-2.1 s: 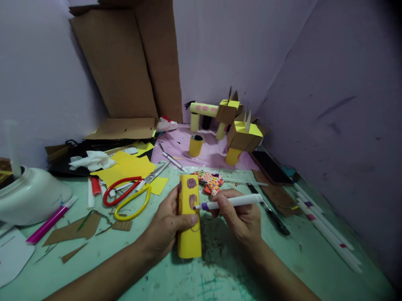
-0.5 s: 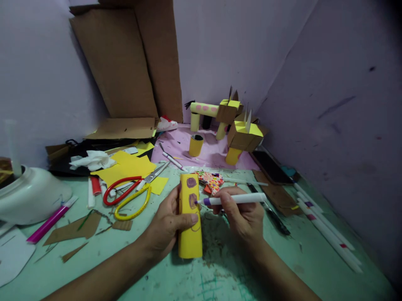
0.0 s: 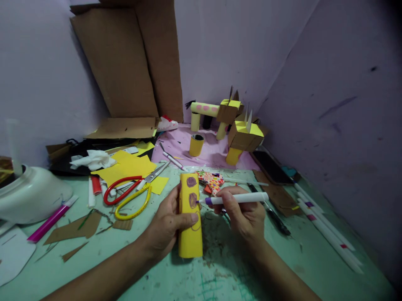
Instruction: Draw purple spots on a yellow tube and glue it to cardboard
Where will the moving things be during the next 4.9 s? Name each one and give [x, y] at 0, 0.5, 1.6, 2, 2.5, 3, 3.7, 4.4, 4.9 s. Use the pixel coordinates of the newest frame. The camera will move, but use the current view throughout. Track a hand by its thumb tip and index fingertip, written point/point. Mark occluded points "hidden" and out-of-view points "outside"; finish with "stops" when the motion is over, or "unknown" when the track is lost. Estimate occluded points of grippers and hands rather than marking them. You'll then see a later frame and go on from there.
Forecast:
white marker with purple tip: [234, 199] [231, 202] [230, 202] [232, 201] [242, 197] [235, 199] stops
left hand: [201, 217]/[195, 183] [201, 217]/[194, 183] [203, 218]/[194, 183] [204, 219]/[196, 184] [202, 219]/[195, 187] [198, 219]/[199, 199] [198, 220]/[201, 196] stops

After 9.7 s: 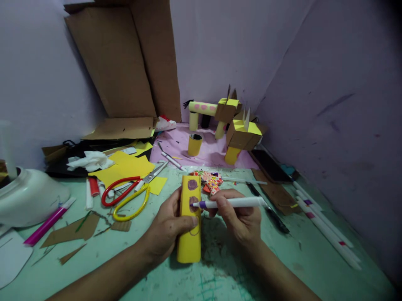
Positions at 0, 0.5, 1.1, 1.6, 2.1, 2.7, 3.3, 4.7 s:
yellow tube with purple spots: [190, 218] [190, 218] [190, 218] [189, 216] [189, 216] [191, 219] [202, 213] [191, 198]
white marker with purple tip: [227, 203] [230, 201] [229, 200] [233, 200] [228, 202] [225, 187] [229, 187] [235, 204]
left hand: [201, 221]/[198, 188] [202, 221]/[197, 187] [202, 220]/[197, 188] [198, 218]/[196, 189] [198, 219]/[197, 188] [203, 222]/[200, 186] [213, 234]/[208, 193] [206, 217]/[199, 201]
right hand: [218, 198]/[211, 202] [219, 196]/[212, 197] [219, 196]/[212, 197] [223, 193]/[216, 202] [218, 197]/[212, 205] [212, 188]/[216, 178] [211, 189]/[220, 177] [223, 200]/[218, 201]

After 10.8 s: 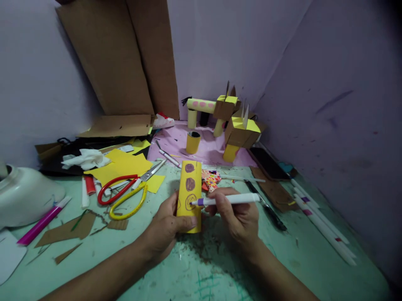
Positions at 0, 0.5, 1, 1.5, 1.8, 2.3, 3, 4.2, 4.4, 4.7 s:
white marker with purple tip: [225, 200] [221, 201] [224, 198] [227, 197] [235, 196] [227, 199] [228, 198] stops
right hand: [216, 194]/[209, 198] [213, 196]/[207, 200] [213, 195]/[207, 201] [215, 194]/[208, 199] [226, 192]/[216, 197] [217, 195]/[211, 198] [220, 193]/[212, 197] stops

